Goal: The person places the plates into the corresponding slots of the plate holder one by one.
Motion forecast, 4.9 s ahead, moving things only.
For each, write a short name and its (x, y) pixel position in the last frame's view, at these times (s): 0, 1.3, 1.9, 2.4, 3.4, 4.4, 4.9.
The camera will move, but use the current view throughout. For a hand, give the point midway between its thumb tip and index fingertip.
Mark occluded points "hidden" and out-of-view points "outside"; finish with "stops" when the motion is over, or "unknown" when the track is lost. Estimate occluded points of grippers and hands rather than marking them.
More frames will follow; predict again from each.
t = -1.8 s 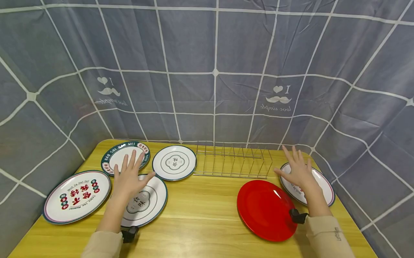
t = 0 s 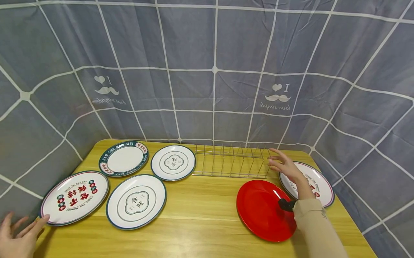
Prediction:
white plate with red characters: (75, 198) (75, 198) (74, 197) (69, 192) (134, 154) (211, 137) (240, 139)
left hand: (25, 215) (48, 211) (41, 211) (36, 206) (110, 158) (197, 134) (230, 133)

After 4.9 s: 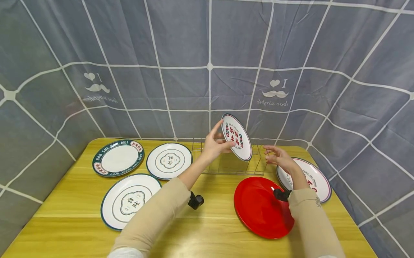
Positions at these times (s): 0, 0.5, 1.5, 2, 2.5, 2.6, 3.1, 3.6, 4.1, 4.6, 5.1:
white plate with red characters: (237, 137) (248, 140) (253, 146) stops
left hand: (227, 131) (246, 133) (259, 142) (259, 144) (253, 144) (248, 142) (202, 143) (165, 159) (127, 175) (96, 191) (105, 200)

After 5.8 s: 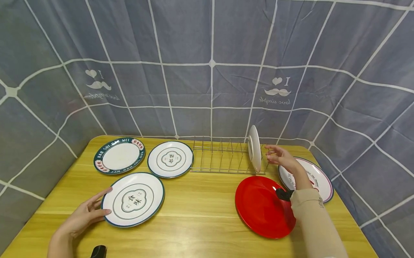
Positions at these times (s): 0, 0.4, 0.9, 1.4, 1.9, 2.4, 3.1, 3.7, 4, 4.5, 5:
large white plate with thin teal rim: (133, 200) (133, 199) (133, 194) (143, 174) (169, 152) (198, 140) (232, 136) (244, 139) (245, 143) (245, 147) (245, 147)
left hand: (110, 198) (107, 197) (105, 189) (117, 172) (147, 151) (182, 138) (224, 133) (245, 136) (249, 140) (250, 144) (249, 145)

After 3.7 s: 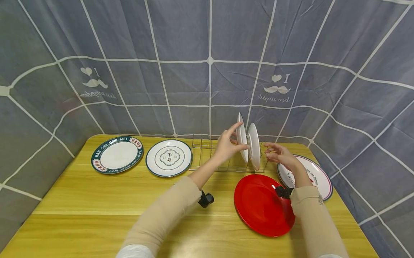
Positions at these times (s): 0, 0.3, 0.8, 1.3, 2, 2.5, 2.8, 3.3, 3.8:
large white plate with thin teal rim: (243, 138) (244, 141) (244, 146) stops
left hand: (244, 134) (248, 139) (249, 143) (248, 143) (193, 138) (129, 141) (100, 152) (82, 168) (95, 163)

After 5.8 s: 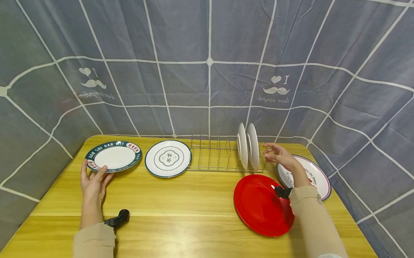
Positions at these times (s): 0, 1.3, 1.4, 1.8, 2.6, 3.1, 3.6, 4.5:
plate with wide teal lettered border: (114, 157) (186, 133) (194, 133) (216, 136) (233, 139) (233, 145) stops
left hand: (92, 163) (168, 133) (177, 132) (204, 133) (232, 135) (238, 142) (238, 143) (183, 142)

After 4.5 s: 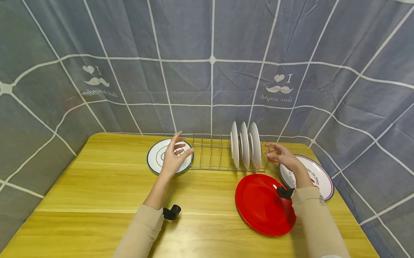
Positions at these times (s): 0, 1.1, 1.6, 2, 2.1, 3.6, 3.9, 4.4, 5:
small white plate with thin teal rim: (170, 157) (170, 157) (170, 157) (169, 157) (168, 157) (165, 131) (182, 130) (208, 133) (221, 135)
left hand: (185, 140) (149, 157) (153, 162) (150, 161) (149, 161) (148, 135) (166, 132) (195, 133) (217, 134)

